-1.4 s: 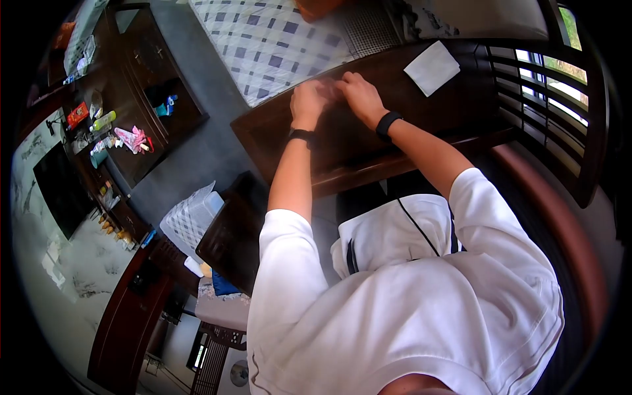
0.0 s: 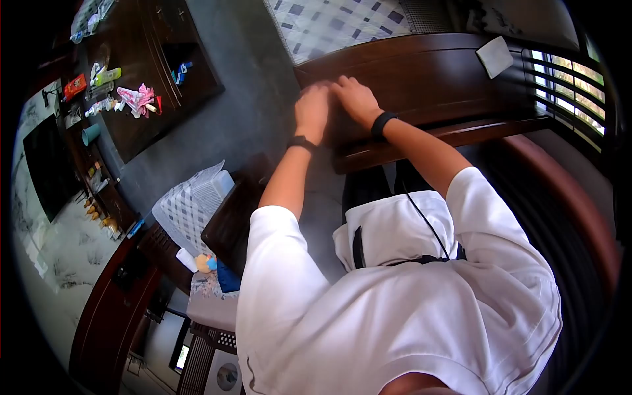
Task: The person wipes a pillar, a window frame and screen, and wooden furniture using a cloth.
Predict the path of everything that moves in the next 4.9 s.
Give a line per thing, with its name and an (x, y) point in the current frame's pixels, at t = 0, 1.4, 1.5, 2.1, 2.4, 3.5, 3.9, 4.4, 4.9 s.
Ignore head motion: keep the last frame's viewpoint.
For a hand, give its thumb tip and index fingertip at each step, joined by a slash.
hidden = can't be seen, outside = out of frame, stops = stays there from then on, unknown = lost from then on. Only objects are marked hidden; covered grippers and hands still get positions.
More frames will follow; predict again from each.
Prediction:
brown cleaning cloth: (331, 94) (402, 114) (403, 112) (443, 57) (465, 87) (525, 68) (511, 98) (457, 43) (502, 62)
white folded tissue: (495, 57) (495, 57) (495, 57) (495, 57) (495, 57) (495, 57) (495, 57) (495, 57) (522, 62)
left hand: (323, 97)/(327, 89) (395, 111)/(399, 113) (395, 110)/(398, 111) (438, 55)/(438, 53) (465, 89)/(462, 89) (517, 70)/(518, 70) (507, 100)/(510, 93) (453, 52)/(453, 44) (499, 66)/(500, 60)
right hand: (339, 96)/(333, 89) (410, 112)/(404, 106) (411, 111)/(404, 106) (450, 59)/(443, 56) (471, 88)/(467, 87) (532, 77)/(529, 68) (516, 102)/(513, 100) (468, 50)/(464, 46) (509, 69)/(508, 64)

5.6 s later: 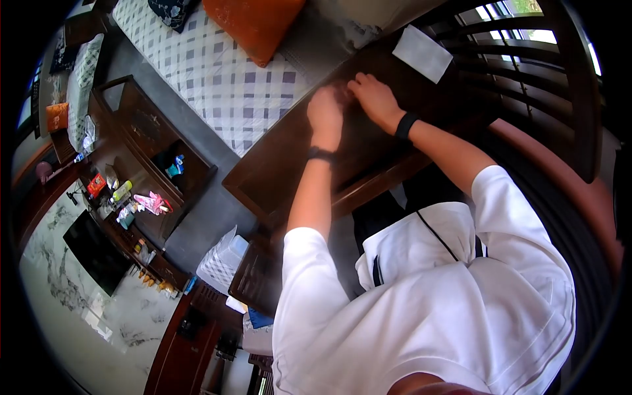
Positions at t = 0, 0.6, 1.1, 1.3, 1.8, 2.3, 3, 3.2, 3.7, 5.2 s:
brown cleaning cloth: (345, 94) (301, 185) (281, 240) (295, 231) (287, 233) (319, 214) (440, 142) (432, 156) (364, 210) (357, 197)
left hand: (339, 101)/(340, 91) (296, 188)/(299, 185) (286, 250)/(278, 244) (297, 241)/(291, 235) (290, 243)/(283, 236) (318, 229)/(313, 220) (435, 156)/(435, 145) (425, 169)/(425, 160) (359, 214)/(356, 212) (351, 200)/(351, 203)
right hand: (357, 94)/(353, 90) (305, 182)/(304, 179) (292, 242)/(284, 240) (309, 234)/(300, 229) (294, 239)/(280, 233) (327, 222)/(322, 217) (447, 142)/(446, 130) (439, 153)/(439, 146) (370, 209)/(369, 204) (356, 188)/(361, 194)

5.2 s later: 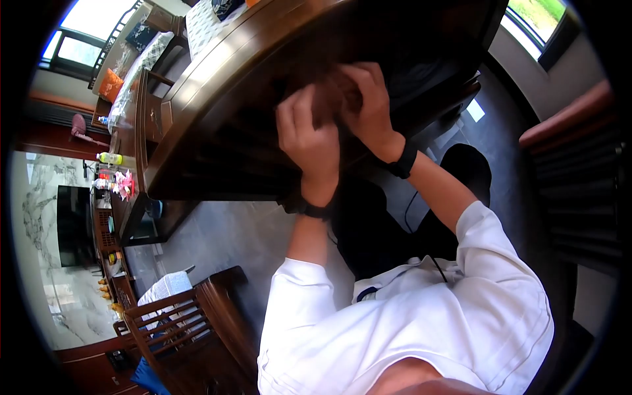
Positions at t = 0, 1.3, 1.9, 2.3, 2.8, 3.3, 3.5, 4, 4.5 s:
brown cleaning cloth: (333, 95) (463, 39) (392, 38) (360, 99) (370, 139) (387, 137) (371, 144) (362, 145) (404, 122)
left hand: (317, 97)/(312, 83) (456, 43)/(461, 29) (382, 43)/(383, 23) (352, 110)/(350, 97) (363, 148)/(361, 139) (377, 138)/(377, 133) (365, 151)/(364, 139) (355, 153)/(356, 143) (394, 126)/(394, 119)
right hand: (336, 95)/(337, 67) (457, 46)/(464, 27) (398, 46)/(401, 15) (369, 100)/(360, 89) (380, 140)/(373, 133) (393, 136)/(389, 129) (376, 147)/(372, 142) (369, 149)/(364, 143) (407, 121)/(402, 117)

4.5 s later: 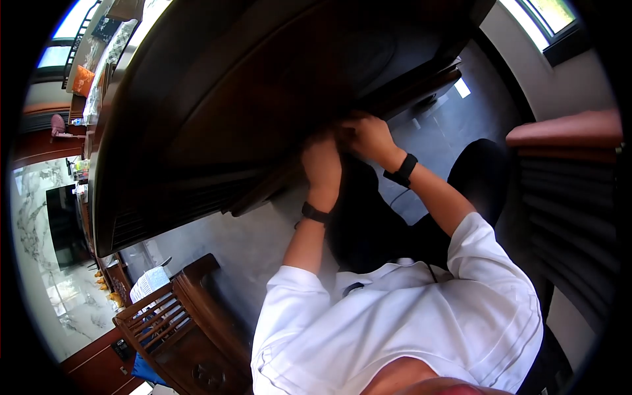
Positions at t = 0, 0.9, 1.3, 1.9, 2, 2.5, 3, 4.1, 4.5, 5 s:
brown cleaning cloth: (341, 133) (453, 59) (461, 44) (475, 17) (458, 36) (374, 36) (365, 78) (332, 112) (237, 150) (286, 150)
left hand: (327, 140)/(329, 129) (443, 65)/(446, 47) (455, 48)/(457, 36) (462, 23)/outside (445, 44)/(451, 21) (352, 53)/(356, 19) (357, 95)/(354, 75) (321, 127)/(316, 110) (234, 153)/(217, 148) (281, 153)/(271, 146)
right hand: (344, 132)/(338, 127) (454, 60)/(457, 43) (460, 47)/(463, 32) (467, 19)/outside (453, 40)/(458, 22) (383, 41)/(386, 3) (380, 82)/(375, 61) (342, 107)/(336, 93) (254, 139)/(232, 125) (301, 141)/(282, 129)

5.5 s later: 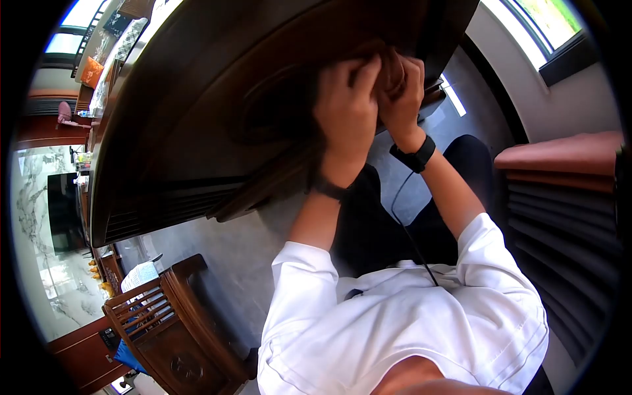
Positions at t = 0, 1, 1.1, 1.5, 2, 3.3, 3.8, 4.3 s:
brown cleaning cloth: (389, 72) (403, 71) (392, 74) hidden outside hidden hidden hidden
left hand: (363, 81)/(377, 60) (389, 83)/(397, 62) (375, 88)/(384, 63) unknown
right hand: (378, 73)/(391, 51) (406, 79)/(407, 61) (402, 77)/(397, 52) unknown

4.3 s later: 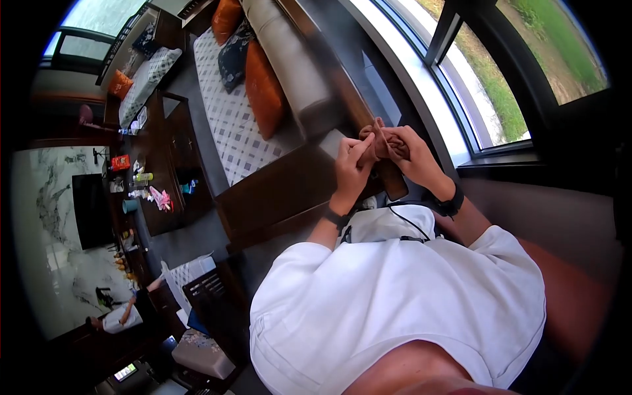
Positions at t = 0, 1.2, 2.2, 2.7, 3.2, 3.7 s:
brown cleaning cloth: (382, 144) (449, 215) (571, 192) (589, 187) (549, 68) (524, 14)
left hand: (373, 153)/(372, 135) (437, 225)/(448, 204) (565, 179)/(575, 176) (587, 169)/(598, 166) (545, 58)/(556, 50) (519, 12)/(526, 0)
right hand: (389, 153)/(384, 135) (449, 217)/(453, 199) (566, 194)/(582, 192) (582, 178)/(591, 185) (540, 74)/(558, 75) (524, 17)/(536, 12)

